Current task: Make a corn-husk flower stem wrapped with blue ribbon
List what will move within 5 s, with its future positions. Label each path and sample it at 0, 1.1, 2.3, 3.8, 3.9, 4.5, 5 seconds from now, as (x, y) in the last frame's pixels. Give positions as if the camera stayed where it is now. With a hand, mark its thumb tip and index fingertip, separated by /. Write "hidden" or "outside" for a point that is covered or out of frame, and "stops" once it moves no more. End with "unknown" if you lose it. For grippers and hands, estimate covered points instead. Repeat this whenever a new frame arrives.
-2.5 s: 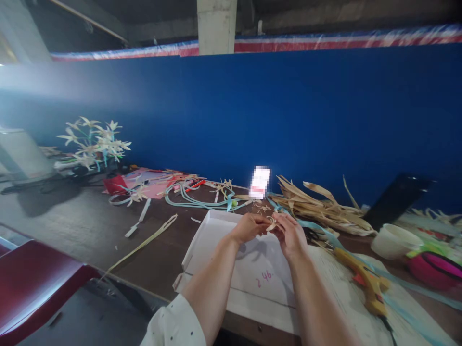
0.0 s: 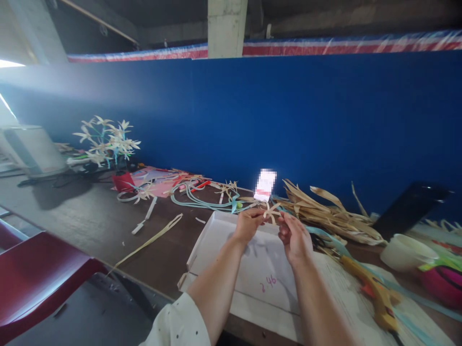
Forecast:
small corn-husk flower: (271, 212) (267, 208) (266, 207) (258, 202) stops
black-handled scissors: (317, 241) hidden (306, 238) (282, 237) stops
left hand: (270, 214)/(270, 213) (265, 211)/(263, 209) (264, 209)/(262, 208) stops
right hand: (284, 215)/(281, 212) (302, 211)/(298, 213) (308, 245)/(312, 247) (283, 238)/(275, 233) stops

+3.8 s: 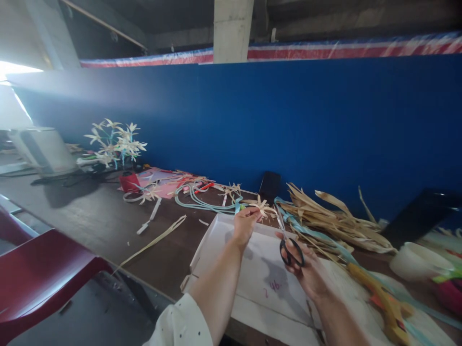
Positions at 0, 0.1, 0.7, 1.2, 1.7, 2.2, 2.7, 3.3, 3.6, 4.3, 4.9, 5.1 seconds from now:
small corn-husk flower: (262, 206) (263, 206) (263, 206) (263, 207) (263, 207) (263, 207) (263, 207) (270, 213) (272, 213) (277, 218) stops
left hand: (263, 211)/(261, 209) (263, 211)/(261, 209) (264, 211)/(263, 210) (265, 212)/(263, 210) (265, 212)/(264, 211) (265, 212)/(263, 211) (265, 211)/(263, 211) (272, 215)/(270, 216) (275, 216)/(271, 218) (279, 221)/(275, 221) stops

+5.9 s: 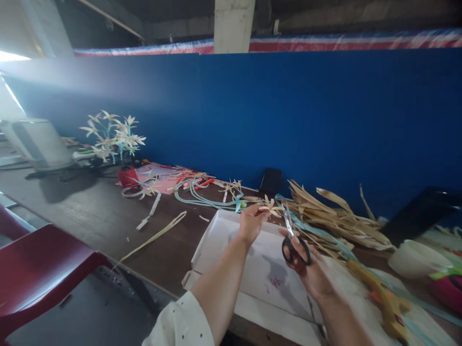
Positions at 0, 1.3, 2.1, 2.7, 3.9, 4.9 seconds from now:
left hand: (271, 211)/(270, 211) (267, 210)/(267, 210) stops
right hand: (293, 238)/(281, 232) (291, 243)/(286, 249) (289, 245)/(279, 240) (287, 245)/(278, 242) (295, 238)/(287, 234) (292, 242)/(281, 237)

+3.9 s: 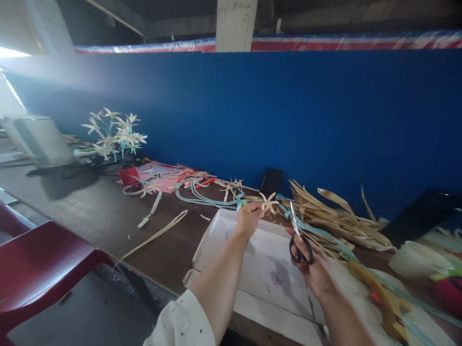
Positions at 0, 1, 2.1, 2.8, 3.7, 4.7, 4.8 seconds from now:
small corn-husk flower: (267, 203) (269, 205) (269, 205) (269, 205) (268, 205) (276, 210) (276, 211)
black-handled scissors: (297, 235) (293, 240) stops
left hand: (267, 206)/(267, 207) (266, 208)/(267, 207) (265, 209)/(267, 206) (264, 209)/(265, 205) (264, 208)/(265, 205) (272, 213)/(273, 211) (273, 214)/(274, 212)
right hand: (296, 238)/(288, 234) (293, 241)/(283, 237) (292, 243)/(286, 249) (289, 244)/(282, 244) (289, 244)/(280, 240) stops

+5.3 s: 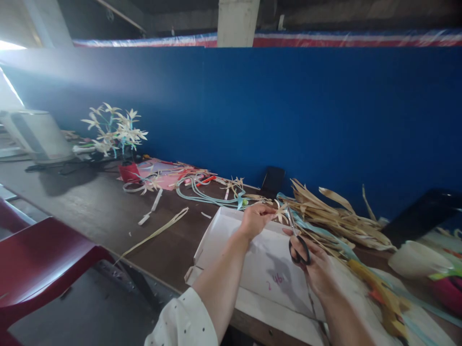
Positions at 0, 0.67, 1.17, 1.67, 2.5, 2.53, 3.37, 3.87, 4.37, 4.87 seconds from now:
small corn-husk flower: (280, 211) (280, 212) (281, 213) (278, 209) (276, 205) (276, 205) (270, 202) (269, 201) (269, 201) (278, 206)
black-handled scissors: (295, 236) (295, 236) (296, 236) (301, 235) (312, 243) (312, 244) (309, 248) (307, 247) (322, 254) (322, 254)
right hand: (293, 239)/(285, 233) (293, 238)/(285, 237) (293, 238)/(287, 233) (292, 234)/(298, 234) (307, 248)/(320, 253) (307, 248)/(320, 254) (306, 256)/(317, 265) (306, 254)/(313, 265) (315, 244)/(318, 246) (289, 232)/(287, 232)

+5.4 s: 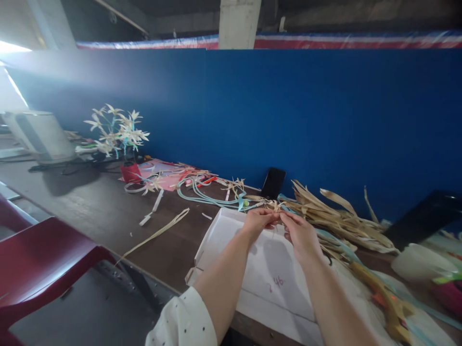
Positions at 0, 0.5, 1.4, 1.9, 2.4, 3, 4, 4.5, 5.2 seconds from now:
small corn-husk flower: (278, 208) (276, 208) (284, 212) (284, 212) (286, 215) (282, 210) (275, 207) (250, 198) (243, 199)
left hand: (281, 213)/(279, 214) (282, 213)/(278, 217) (283, 221)/(282, 222) (283, 221)/(282, 222) (284, 223)/(284, 223) (282, 220)/(282, 220) (279, 215)/(277, 216) (254, 204)/(254, 205) (247, 203)/(247, 205)
right hand: (281, 213)/(279, 212) (280, 213)/(278, 211) (283, 217)/(283, 216) (282, 218)/(283, 215) (285, 218)/(285, 219) (281, 218)/(284, 213) (285, 217)/(283, 214) unknown

